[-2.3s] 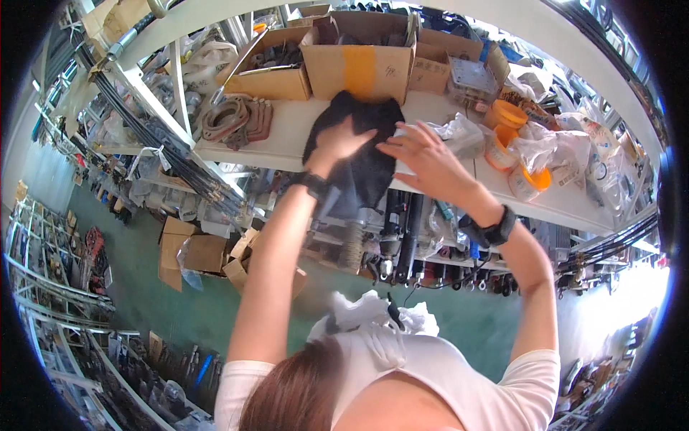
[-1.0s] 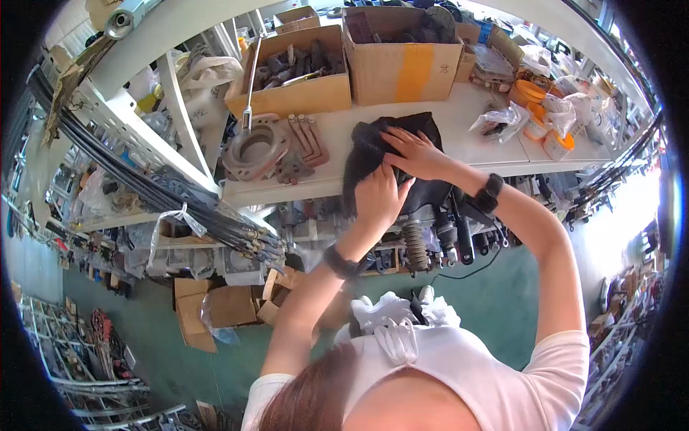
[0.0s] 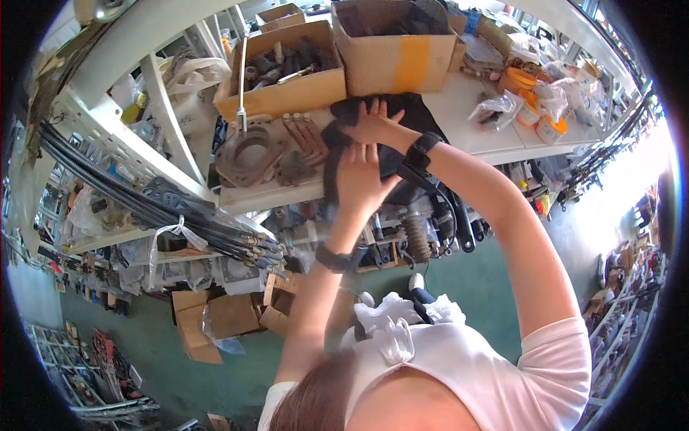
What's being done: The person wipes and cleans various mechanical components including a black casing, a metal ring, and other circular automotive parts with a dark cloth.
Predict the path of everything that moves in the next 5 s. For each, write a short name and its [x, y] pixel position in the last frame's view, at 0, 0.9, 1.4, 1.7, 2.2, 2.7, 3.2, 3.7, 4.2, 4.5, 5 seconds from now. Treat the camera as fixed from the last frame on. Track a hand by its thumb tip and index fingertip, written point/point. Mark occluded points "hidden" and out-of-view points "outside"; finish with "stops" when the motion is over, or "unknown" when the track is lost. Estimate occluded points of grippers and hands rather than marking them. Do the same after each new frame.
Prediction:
dark cloth: [379, 145] [421, 143] [403, 151] [444, 142] [375, 151] [371, 156] [356, 167] [362, 170] [368, 165] [370, 170] [368, 175]
left hand: [396, 175]/[372, 140] [426, 178]/[416, 159] [415, 196]/[411, 178] [452, 164]/[448, 148] [375, 180]/[370, 168] [380, 175]/[371, 155] [377, 170]/[365, 156] [373, 174]/[359, 158] [375, 172]/[361, 157] [378, 169]/[363, 155] [375, 175]/[362, 162]
right hand: [343, 133]/[362, 107] [394, 138]/[397, 114] [390, 162]/[384, 134] [425, 131]/[425, 107] [339, 150]/[335, 122] [329, 144]/[325, 113] [311, 132]/[303, 118] [320, 152]/[306, 146] [312, 141]/[303, 133] [309, 143]/[300, 134] [302, 157]/[293, 150]

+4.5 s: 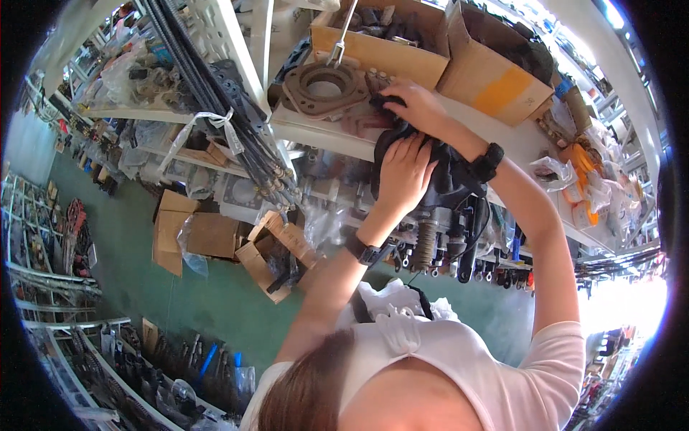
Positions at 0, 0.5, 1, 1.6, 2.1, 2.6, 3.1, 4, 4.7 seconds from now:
dark cloth: [425, 162] [422, 165] [412, 150] [408, 153] [409, 162] [400, 156] [414, 162] [379, 137] [371, 136]
bunch of red L-shaped metal brackets: [368, 99] [368, 99] [368, 99] [368, 99] [368, 99] [366, 101] [459, 126] [493, 137] [493, 137]
left hand: [433, 164]/[427, 145] [427, 169]/[422, 150] [416, 171]/[411, 151] [417, 171]/[414, 146] [412, 174]/[409, 155] [400, 186]/[406, 162] [395, 185]/[409, 157] [406, 169]/[398, 144] [407, 159]/[397, 140]
right hand: [383, 107]/[378, 95] [371, 116]/[365, 105] [349, 124]/[344, 110] [380, 99]/[383, 85] [383, 120]/[372, 112] [383, 105]/[375, 103] [473, 138]/[461, 134] [399, 153]/[405, 126] [383, 124]/[371, 99]

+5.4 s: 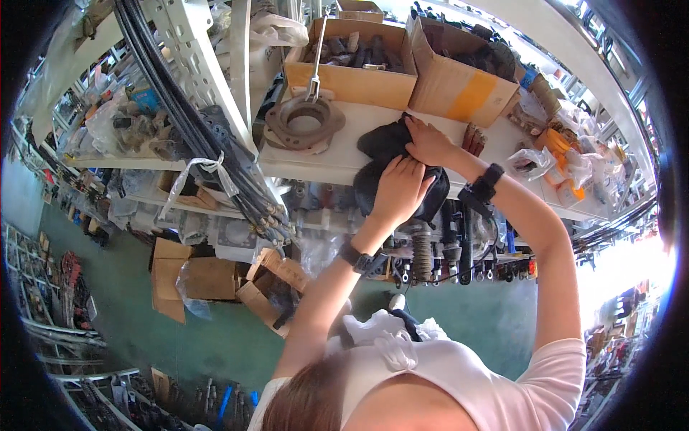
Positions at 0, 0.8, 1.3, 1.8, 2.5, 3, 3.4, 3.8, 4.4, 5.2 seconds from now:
dark cloth: [396, 164] [380, 176] [389, 164] [343, 171] [342, 217] [310, 249] [301, 199] [329, 151] stops
stack of metal ring flanges: [304, 122] [304, 122] [304, 122] [304, 122] [305, 119] [363, 134] [421, 138] [427, 136] stops
flat beige piece: hidden hidden hidden hidden hidden hidden [310, 107] [310, 107] [303, 105] [379, 79]
left hand: [430, 181]/[419, 166] [407, 183]/[402, 167] [420, 187]/[412, 162] [362, 194]/[365, 174] [309, 231]/[303, 216] [297, 251]/[291, 237] [278, 204]/[268, 187] [344, 163]/[339, 148] [342, 171]/[336, 155] [353, 170]/[343, 151]
right hand: [408, 147]/[408, 120] [378, 148]/[377, 125] [395, 142]/[419, 136] [359, 169]/[365, 147] [331, 152]/[319, 132] [396, 163]/[381, 143] [452, 169]/[437, 148] [408, 154]/[392, 130] [316, 117]/[323, 111] [388, 76]/[396, 89]

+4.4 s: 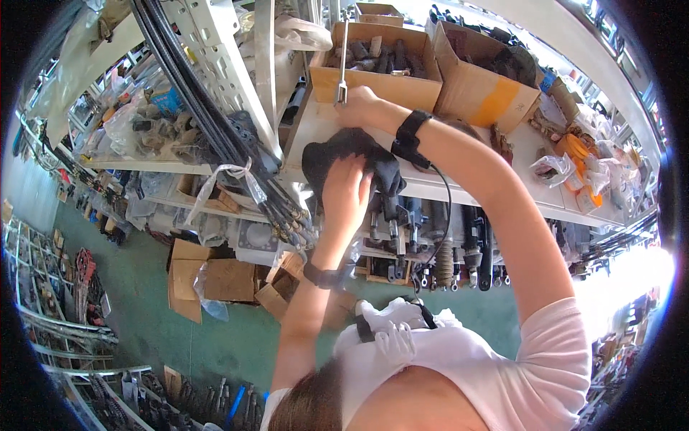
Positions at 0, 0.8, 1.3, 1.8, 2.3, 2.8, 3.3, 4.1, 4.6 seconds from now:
dark cloth: [351, 159] [352, 155] [354, 152] [369, 174] [365, 167] [333, 157] [360, 151] [372, 142] [333, 148]
flat beige piece: [328, 110] [407, 86] [424, 49] hidden hidden hidden hidden hidden hidden
left hand: [368, 177]/[362, 161] [379, 176]/[369, 157] [377, 160]/[372, 147] [388, 175]/[382, 169] [386, 179]/[382, 165] [346, 156]/[340, 144] [382, 166]/[375, 139] [402, 169]/[394, 143] [355, 149]/[347, 135]
right hand: [341, 121]/[348, 115] [414, 83]/[422, 95] [420, 39]/[433, 32] [354, 163]/[357, 149] [359, 157]/[373, 144] [308, 147]/[309, 127] [339, 136]/[352, 119] [366, 134]/[372, 111] [314, 127]/[315, 107]

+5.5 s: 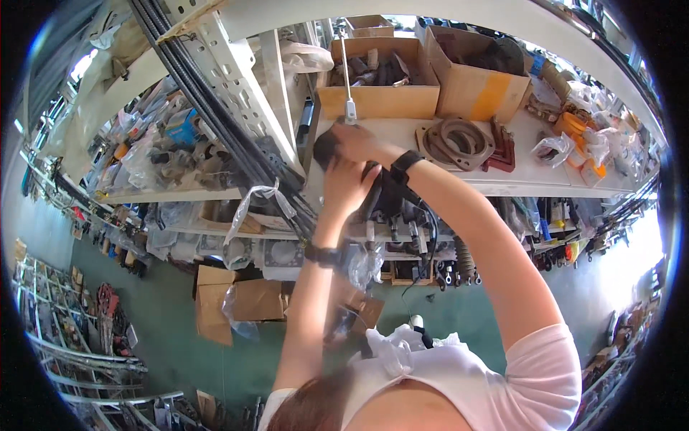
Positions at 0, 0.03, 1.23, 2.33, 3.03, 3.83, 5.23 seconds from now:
dark cloth: [353, 164] [351, 166] [334, 177] [358, 169] [382, 176] [386, 179] [332, 183]
left hand: [372, 170]/[366, 160] [371, 167]/[364, 158] [341, 190]/[336, 176] [375, 177]/[371, 162] [392, 186]/[395, 176] [394, 188]/[398, 180] [348, 187]/[340, 172]
right hand: [337, 151]/[335, 141] [336, 148]/[334, 139] [306, 168]/[314, 141] [340, 156]/[353, 132] [369, 160]/[390, 146] [373, 167]/[393, 155] [310, 178]/[306, 157]

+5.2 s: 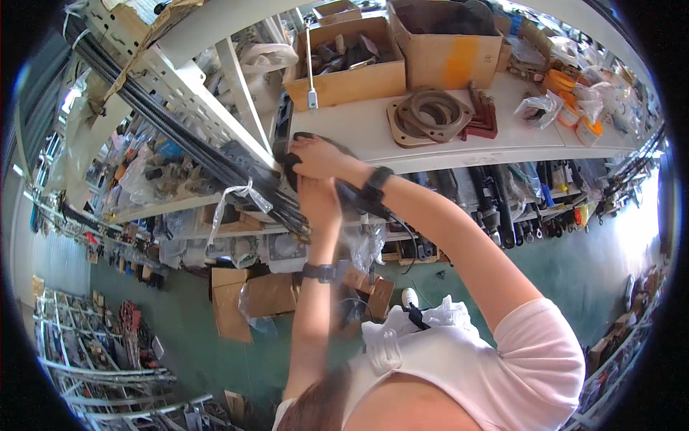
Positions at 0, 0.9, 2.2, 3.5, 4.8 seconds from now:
dark cloth: [318, 172] [326, 191] [328, 180] [362, 290] [320, 422]
left hand: [332, 175]/[322, 161] [344, 221]/[338, 211] [356, 207]/[327, 188] [366, 298]/[352, 297] [322, 430]/[313, 430]
right hand: [297, 171]/[292, 151] [306, 195]/[296, 171] [338, 173]/[330, 148] [376, 281]/[353, 272] [306, 417]/[300, 419]

